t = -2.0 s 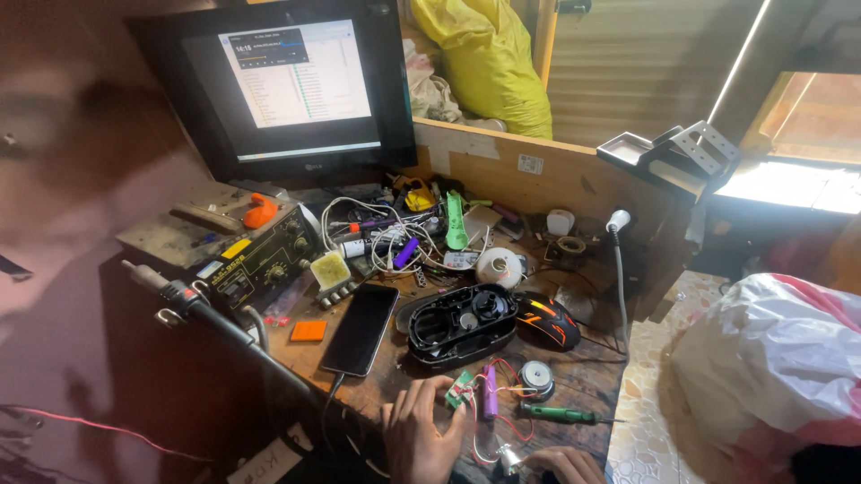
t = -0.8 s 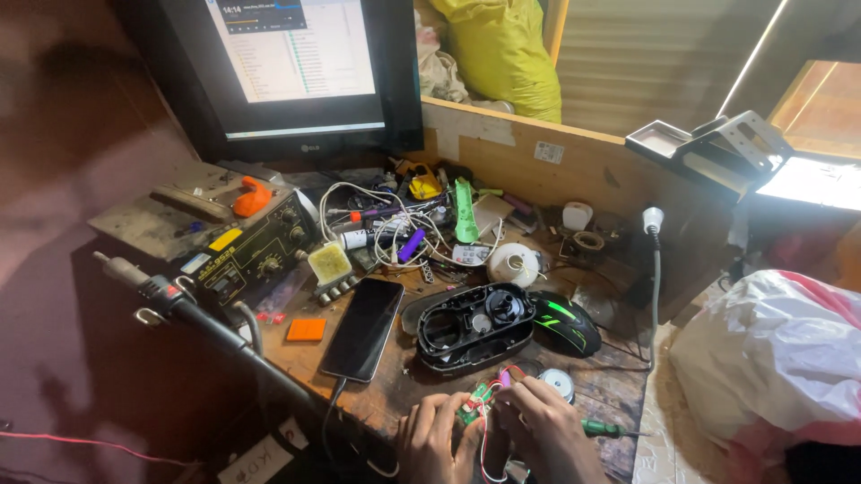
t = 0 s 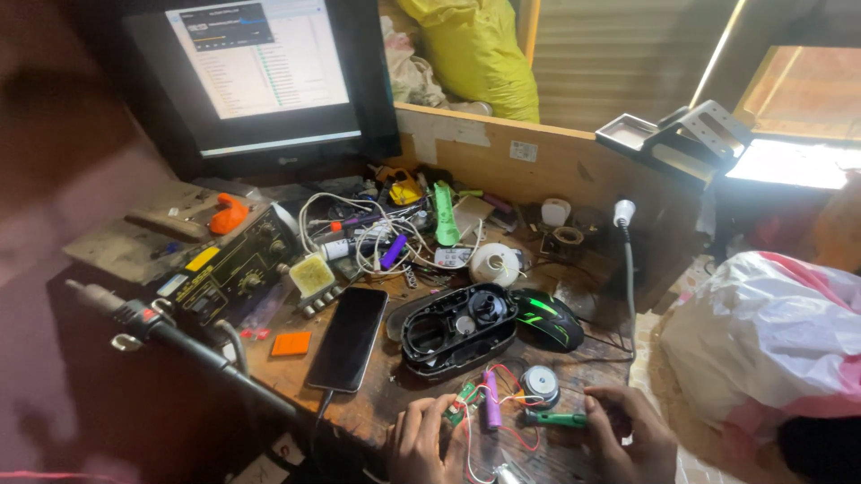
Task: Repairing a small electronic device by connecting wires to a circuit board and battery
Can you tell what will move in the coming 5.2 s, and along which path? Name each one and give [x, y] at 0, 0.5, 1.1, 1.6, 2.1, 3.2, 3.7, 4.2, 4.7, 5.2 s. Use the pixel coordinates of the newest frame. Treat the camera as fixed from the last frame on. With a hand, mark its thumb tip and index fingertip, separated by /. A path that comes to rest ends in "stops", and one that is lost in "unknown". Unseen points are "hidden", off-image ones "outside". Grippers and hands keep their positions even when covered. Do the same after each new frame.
right hand: [590, 402]/[587, 395] [572, 410]/[569, 402] [573, 418]/[570, 409] [574, 408]/[559, 364] [543, 405]/[528, 364] [560, 359]/[538, 373] [541, 356]/[554, 392] [545, 367]/[550, 386] [547, 363]/[551, 394] [547, 359]/[547, 380]

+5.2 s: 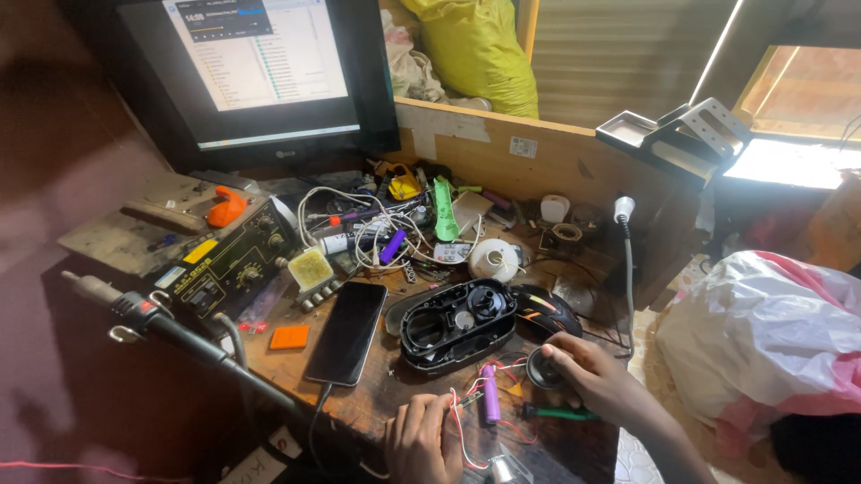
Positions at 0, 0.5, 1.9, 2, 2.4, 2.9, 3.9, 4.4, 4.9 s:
purple cylindrical battery: [490, 394] [490, 394] [484, 409] [484, 410] [483, 414] [486, 412] stops
small silver LED reflector: [502, 469] [502, 469] [502, 469] [502, 469] [502, 469] [502, 469] [482, 472] stops
right hand: [544, 350]/[543, 371] [540, 355]/[547, 366] [477, 397]/[469, 392] [475, 397]/[469, 392] [473, 396]/[469, 393] [474, 394]/[469, 392] [482, 410]/[471, 386] stops

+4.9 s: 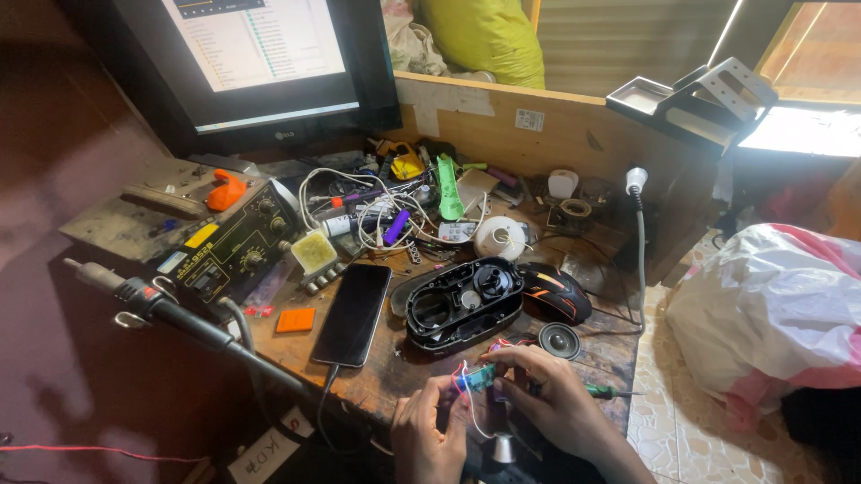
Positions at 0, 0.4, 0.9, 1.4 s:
small silver LED reflector: [502, 449] [497, 452] [496, 455] [494, 465]
right hand: [496, 382]/[482, 363] [497, 385]/[488, 364] [499, 384]/[488, 366] [497, 386]/[495, 377]

